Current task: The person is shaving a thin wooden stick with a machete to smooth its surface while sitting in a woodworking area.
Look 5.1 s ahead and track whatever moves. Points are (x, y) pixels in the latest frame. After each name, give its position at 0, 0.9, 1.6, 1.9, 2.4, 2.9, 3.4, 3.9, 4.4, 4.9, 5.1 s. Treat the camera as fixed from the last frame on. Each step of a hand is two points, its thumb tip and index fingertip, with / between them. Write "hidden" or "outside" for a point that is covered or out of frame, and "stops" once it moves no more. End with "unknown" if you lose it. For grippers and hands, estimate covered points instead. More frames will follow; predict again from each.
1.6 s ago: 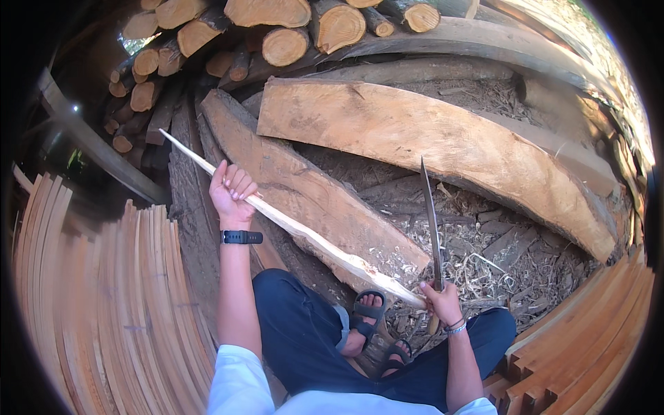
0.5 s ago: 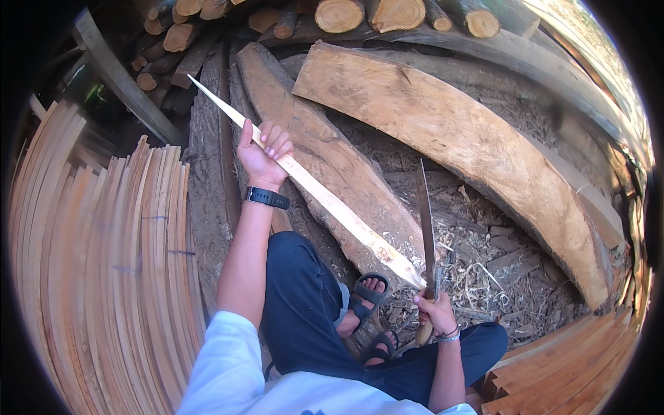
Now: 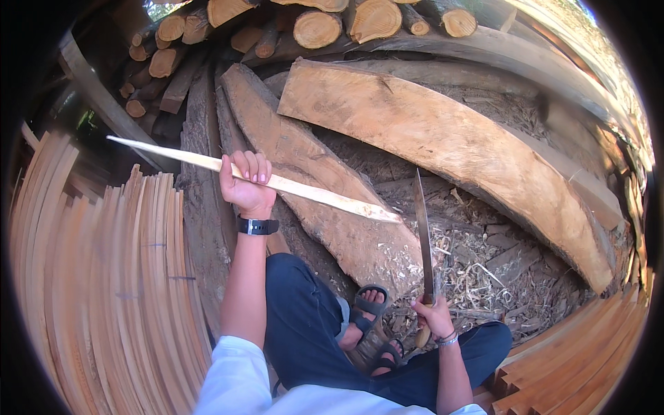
thin pale wooden stick: (275, 183) (275, 209) (259, 145) (264, 157) (266, 159) (263, 162) (262, 222) (306, 255) (310, 260) stops
machete: (425, 249) (394, 254) (382, 259) (389, 268) (392, 261) (394, 254) (367, 219) (331, 221) (341, 231) (347, 227) (320, 228)
left hand: (222, 155)/(242, 177) (199, 189)/(236, 221) (227, 106)/(261, 145) (201, 139)/(254, 157) (211, 146)/(272, 161) (192, 159)/(251, 176) (197, 252)/(258, 238) (270, 284)/(275, 295) (276, 299)/(276, 304) (283, 305)/(280, 309) (280, 303)/(280, 308)
right hand: (411, 302)/(417, 307) (389, 301)/(395, 310) (383, 295)/(388, 309) (386, 297)/(390, 312) (391, 296)/(397, 311) (393, 289)/(397, 306) (380, 275)/(377, 294) (365, 273)/(369, 288) (361, 268)/(370, 285) (363, 263)/(372, 282) (356, 267)/(366, 284)

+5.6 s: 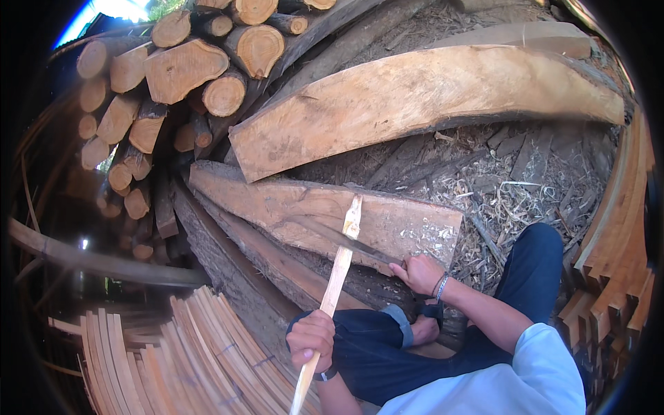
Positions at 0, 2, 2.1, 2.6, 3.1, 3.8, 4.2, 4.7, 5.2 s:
machete: (358, 246) (361, 242) (359, 242) (338, 252) (334, 253) (346, 250) (348, 248) (348, 249) (358, 242)

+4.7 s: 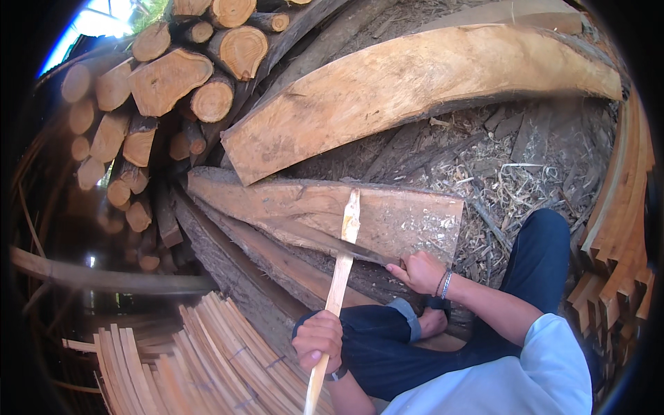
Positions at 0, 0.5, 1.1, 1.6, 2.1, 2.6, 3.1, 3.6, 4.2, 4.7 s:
machete: (348, 247) (358, 239) (339, 249) (360, 240) (340, 249) (359, 242) (356, 239) (333, 255) (358, 235) (346, 248)

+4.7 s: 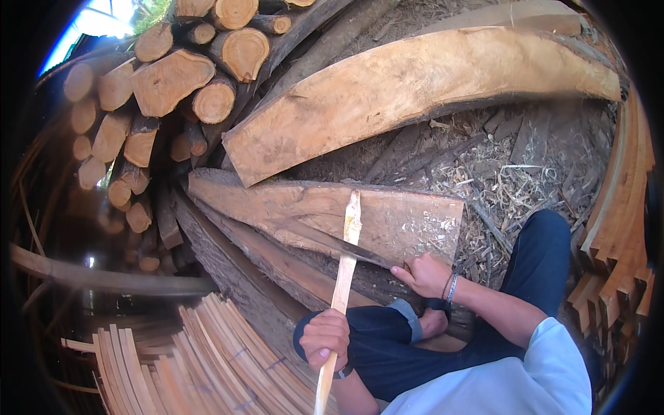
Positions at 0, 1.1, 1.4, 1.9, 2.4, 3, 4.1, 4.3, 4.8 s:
thin pale wooden stick: (339, 302) (340, 301) (339, 302) (334, 302) (334, 295) (336, 301) (331, 299) (336, 291) (312, 288)
machete: (349, 248) (351, 245) (360, 238) (335, 252) (338, 247) (357, 239) (348, 246) (362, 241) (369, 218)
left hand: (330, 352)/(343, 350) (329, 349)/(342, 350) (328, 348)/(340, 350) (318, 347)/(332, 350) (318, 346)/(332, 350) (323, 349)/(336, 351) (314, 352)/(329, 357) (314, 342)/(330, 348) (272, 325)/(297, 337)
right hand: (394, 268)/(415, 273) (394, 267)/(414, 274) (396, 263)/(417, 274) (395, 267)/(414, 271) (392, 267)/(411, 269) (394, 266)/(411, 271) (388, 274)/(406, 276) (398, 263)/(416, 268) (402, 257)/(421, 261)

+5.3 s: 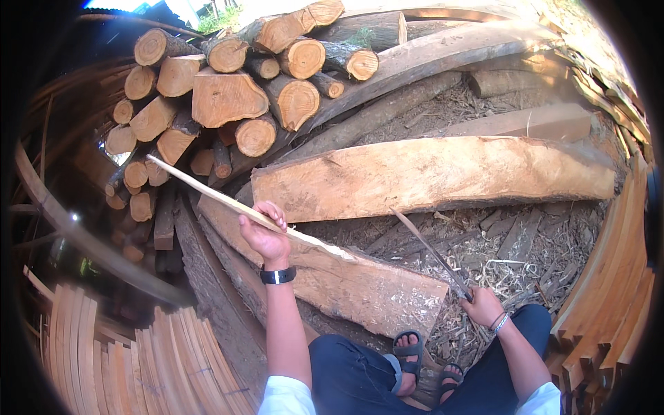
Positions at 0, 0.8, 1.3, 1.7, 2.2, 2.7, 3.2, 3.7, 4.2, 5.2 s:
thin pale wooden stick: (259, 218) (286, 214) (275, 225) (262, 239) (249, 257) (259, 292) (330, 330) (337, 337) stops
machete: (438, 257) (447, 295) (449, 301) (441, 299) (379, 293) (357, 297) (358, 301) (343, 312) (350, 310) (382, 298)
left hand: (235, 214)/(270, 220) (305, 205)/(309, 221) (289, 209)/(294, 230) (274, 226)/(278, 247) (256, 243)/(263, 262) (277, 277)/(285, 292) (322, 343)/(322, 349) (325, 356)/(327, 364) (319, 355)/(322, 363) (317, 355)/(319, 363)
right hand: (460, 303)/(471, 303) (479, 304)/(482, 297) (470, 319)/(484, 315) (463, 330)/(476, 325) (399, 333)/(416, 334) (390, 327)/(397, 335) (389, 331)/(396, 341) (384, 335)/(395, 343) (381, 335)/(392, 344) (393, 323)/(402, 334)

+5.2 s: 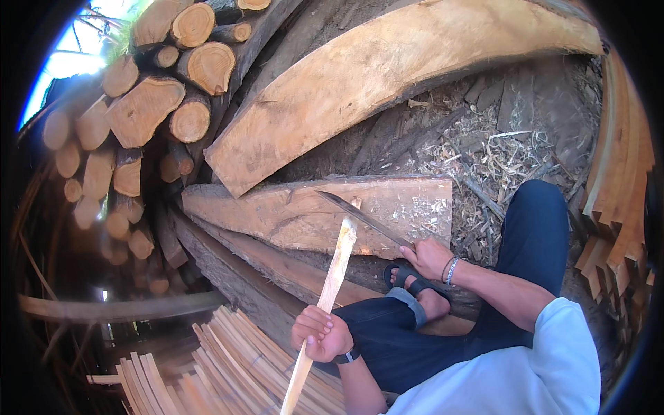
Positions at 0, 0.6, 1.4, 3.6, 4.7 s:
machete: (376, 226) (341, 238) hidden (352, 242) (358, 227)

